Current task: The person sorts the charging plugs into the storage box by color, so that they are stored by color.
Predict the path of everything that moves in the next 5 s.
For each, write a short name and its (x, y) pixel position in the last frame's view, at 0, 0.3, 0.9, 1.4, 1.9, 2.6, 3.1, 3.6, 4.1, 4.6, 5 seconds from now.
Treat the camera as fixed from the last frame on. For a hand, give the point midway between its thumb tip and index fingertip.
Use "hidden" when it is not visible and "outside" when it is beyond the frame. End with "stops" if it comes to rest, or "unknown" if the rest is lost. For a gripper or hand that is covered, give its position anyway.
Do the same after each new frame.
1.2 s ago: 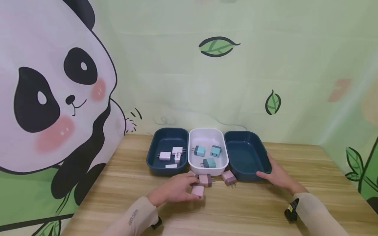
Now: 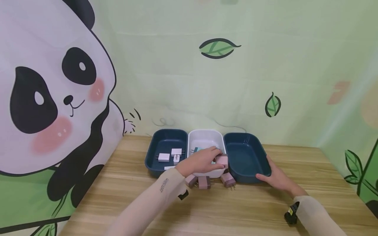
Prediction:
pink charging plug: (222, 161) (226, 157) (230, 156) (233, 156) (234, 155) (234, 152) (236, 157) stops
left hand: (218, 158) (223, 154) (227, 153) (229, 153) (230, 151) (229, 150) (225, 147) (216, 156) (203, 167) (192, 178) (190, 176)

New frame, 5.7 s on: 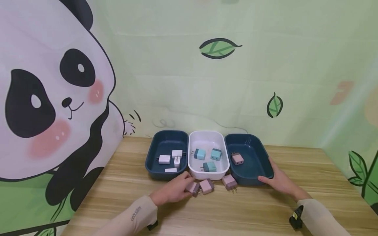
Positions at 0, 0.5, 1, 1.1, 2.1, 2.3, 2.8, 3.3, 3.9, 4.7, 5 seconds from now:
pink charging plug: (193, 187) (193, 190) (199, 187) (201, 186) (227, 174) (232, 172) (237, 167) (240, 165) (240, 165) (239, 170) (241, 169)
left hand: (191, 182) (191, 186) (197, 182) (199, 181) (223, 171) (227, 168) (233, 165) (235, 162) (236, 161) (235, 162) (229, 162)

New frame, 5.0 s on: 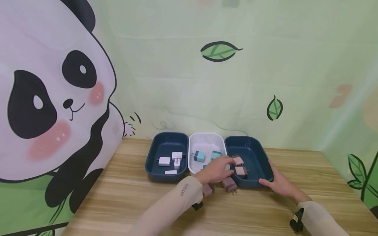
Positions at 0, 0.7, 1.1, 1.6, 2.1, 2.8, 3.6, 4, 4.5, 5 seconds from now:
pink charging plug: (207, 189) (207, 189) (207, 189) (207, 188) (209, 191) (209, 193) (215, 193) (222, 189) (228, 175) (239, 169)
left hand: (229, 164) (209, 181) (206, 184) (206, 185) (207, 186) (207, 188) (213, 188) (219, 185) (226, 172) (235, 165)

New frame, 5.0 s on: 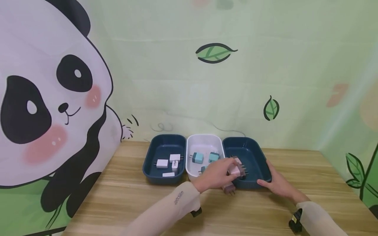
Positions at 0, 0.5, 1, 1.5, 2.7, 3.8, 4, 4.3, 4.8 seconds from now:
pink charging plug: (237, 170) (241, 164) (242, 162) (245, 163) (251, 167) stops
left hand: (232, 166) (237, 160) (238, 158) (239, 159) (233, 159) (225, 185) (225, 185) (225, 186) (226, 190)

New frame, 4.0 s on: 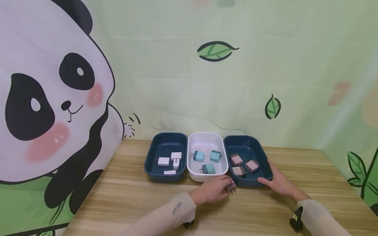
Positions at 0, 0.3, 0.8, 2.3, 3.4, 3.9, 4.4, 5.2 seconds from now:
pink charging plug: (230, 186) (231, 187) (233, 192) (229, 200) (234, 181) (238, 167) (244, 166) (248, 171)
left hand: (226, 183) (226, 184) (227, 188) (225, 194) (230, 177) (234, 164) (239, 163) (243, 167)

